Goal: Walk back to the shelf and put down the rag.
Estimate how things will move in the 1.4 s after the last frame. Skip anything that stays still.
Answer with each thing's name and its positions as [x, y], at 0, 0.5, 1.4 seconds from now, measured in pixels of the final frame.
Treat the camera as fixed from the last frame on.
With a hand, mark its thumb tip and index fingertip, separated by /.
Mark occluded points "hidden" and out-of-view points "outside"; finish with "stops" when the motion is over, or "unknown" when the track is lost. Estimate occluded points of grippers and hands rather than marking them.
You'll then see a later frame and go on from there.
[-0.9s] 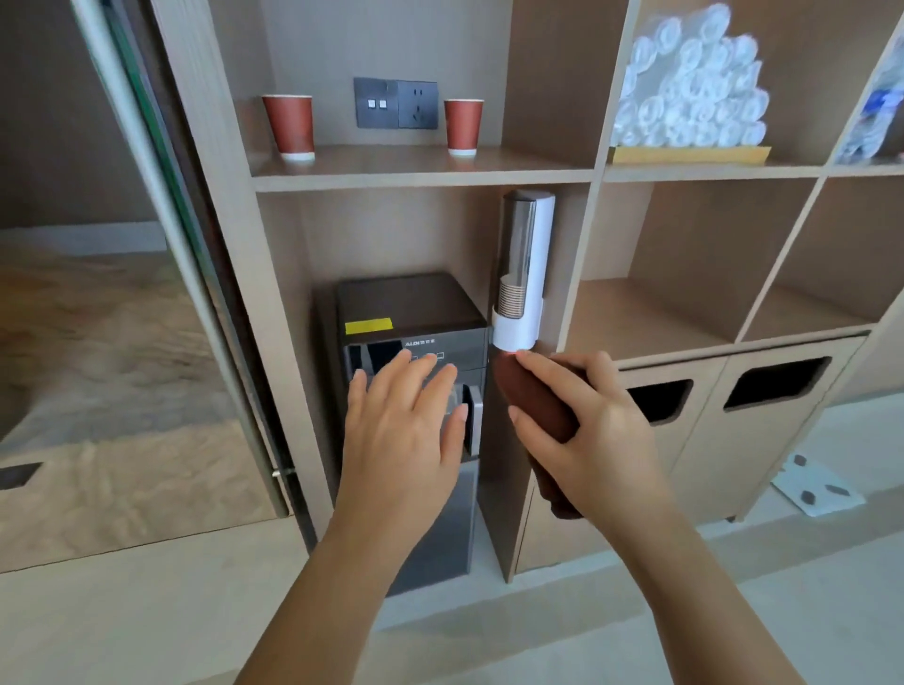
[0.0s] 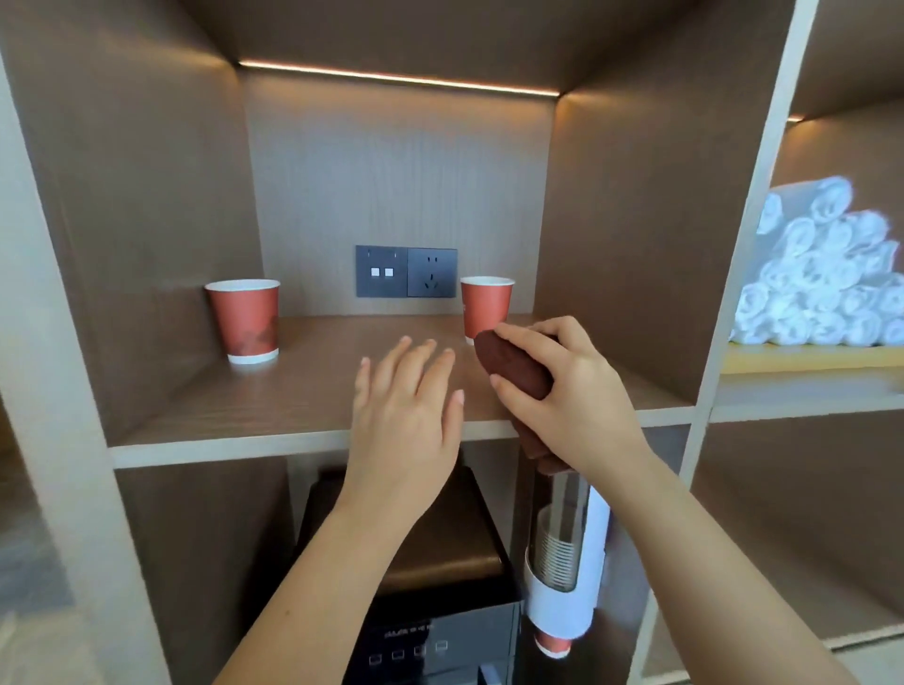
dark brown rag: [524, 379] [474, 305] [527, 285]
left hand: [450, 393]/[442, 356] [441, 296]/[419, 267] [468, 306]/[446, 283]
right hand: [494, 375]/[495, 318] [446, 301]/[451, 254] [526, 307]/[516, 288]

